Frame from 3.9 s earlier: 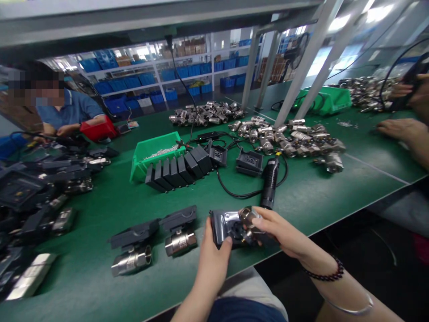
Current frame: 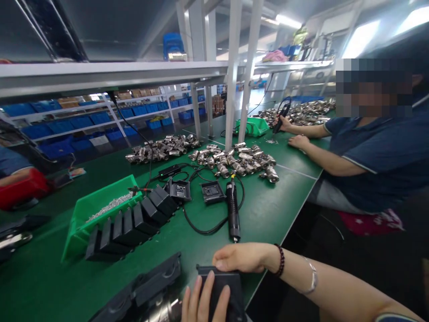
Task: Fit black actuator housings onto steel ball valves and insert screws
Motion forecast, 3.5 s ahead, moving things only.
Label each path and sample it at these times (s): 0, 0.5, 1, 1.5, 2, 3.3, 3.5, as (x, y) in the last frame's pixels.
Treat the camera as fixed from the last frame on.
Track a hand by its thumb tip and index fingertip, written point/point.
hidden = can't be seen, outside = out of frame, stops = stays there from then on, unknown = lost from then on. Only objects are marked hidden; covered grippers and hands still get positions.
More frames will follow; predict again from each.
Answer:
black actuator housing: (223, 288) (218, 281) (218, 275) (210, 278) (210, 274) (189, 282) (207, 256)
steel ball valve: (271, 174) (270, 170) (260, 223) (215, 276) (219, 279) (226, 279) (227, 279)
right hand: (216, 269)/(220, 279) (263, 171)/(267, 168) (258, 224)/(243, 215) (227, 276)/(215, 279) (233, 273)/(217, 279) (203, 281)/(206, 283) (218, 263)/(223, 259)

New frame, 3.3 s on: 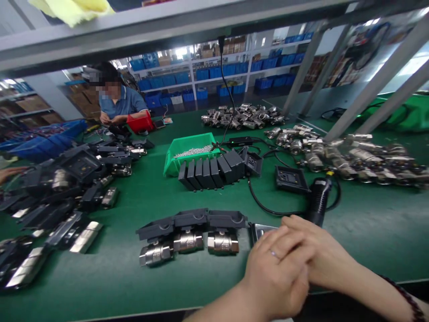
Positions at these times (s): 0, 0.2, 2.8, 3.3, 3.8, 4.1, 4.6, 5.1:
black actuator housing: (261, 234) (276, 228) (267, 228) stops
steel ball valve: (293, 256) (296, 258) hidden (263, 249) stops
left hand: (299, 268)/(309, 251) (209, 269)/(215, 256) unknown
right hand: (276, 243)/(271, 245) (290, 239)/(290, 239) unknown

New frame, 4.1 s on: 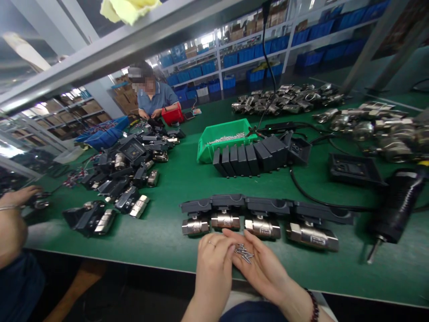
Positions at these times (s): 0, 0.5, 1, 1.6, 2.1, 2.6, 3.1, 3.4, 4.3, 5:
left hand: (230, 245)/(238, 245) (237, 248)/(245, 247) (237, 247)/(244, 249) (180, 221)/(184, 218) (183, 218)/(186, 218) (186, 216)/(186, 215) (189, 214)/(187, 217) (189, 212)/(187, 218) (233, 256)/(234, 253) (235, 251)/(240, 254)

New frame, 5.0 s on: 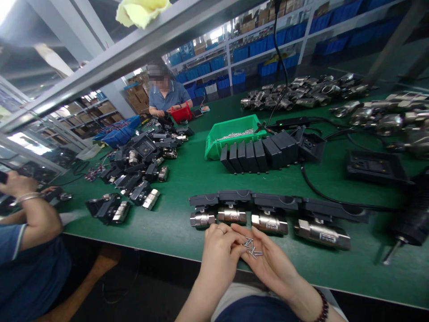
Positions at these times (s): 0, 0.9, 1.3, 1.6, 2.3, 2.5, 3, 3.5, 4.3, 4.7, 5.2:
left hand: (241, 244)/(246, 247) (206, 205)/(206, 209) (210, 215)/(209, 208) (216, 222)/(215, 212) (233, 235)/(238, 238) (246, 241)/(248, 239) (245, 241)/(252, 243) (216, 208)/(219, 207) (222, 202)/(224, 203) (238, 230)/(243, 234) (239, 236)/(243, 241)

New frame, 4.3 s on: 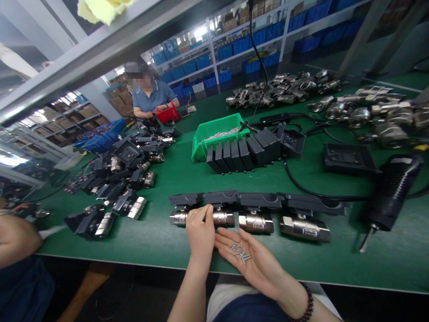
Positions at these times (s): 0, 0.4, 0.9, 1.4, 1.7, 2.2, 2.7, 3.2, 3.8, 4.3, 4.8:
handful of small silver screws: (240, 252) (241, 251) (241, 252) (242, 252) (242, 251) (244, 251) (245, 251) (272, 256) stops
left hand: (209, 207)/(212, 207) (226, 234)/(231, 237) (228, 240)/(232, 244) (222, 204)/(224, 208) (224, 204)/(226, 207) (224, 215)/(228, 216) (231, 244)/(235, 247) (237, 207)/(241, 208) (243, 206)/(245, 209) (239, 205)/(241, 210) (243, 205)/(244, 209)
right hand: (238, 229)/(219, 231) (240, 228)/(224, 228) (240, 228)/(225, 227) (240, 227)/(222, 228) (239, 228)/(222, 228) (244, 227)/(225, 226) (245, 227)/(228, 225) (275, 230)/(250, 226) stops

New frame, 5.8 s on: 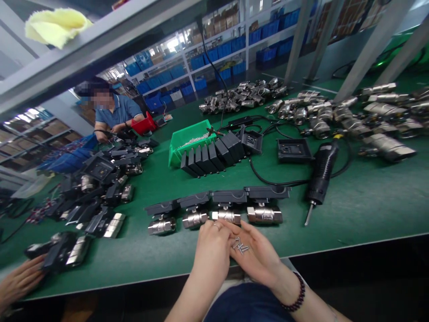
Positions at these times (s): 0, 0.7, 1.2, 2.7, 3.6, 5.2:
handful of small silver screws: (240, 246) (261, 246) (260, 247) (214, 255) (212, 258) (208, 256)
left hand: (229, 238)/(233, 243) (231, 205)/(233, 206) (229, 205)/(233, 206) (211, 233)/(219, 225) (208, 234)/(217, 227) (211, 229)/(211, 237)
right hand: (239, 220)/(222, 221) (263, 222)/(242, 220) (257, 226)/(245, 222) (244, 216)/(244, 215) (248, 212)/(247, 210) (273, 204)/(272, 202)

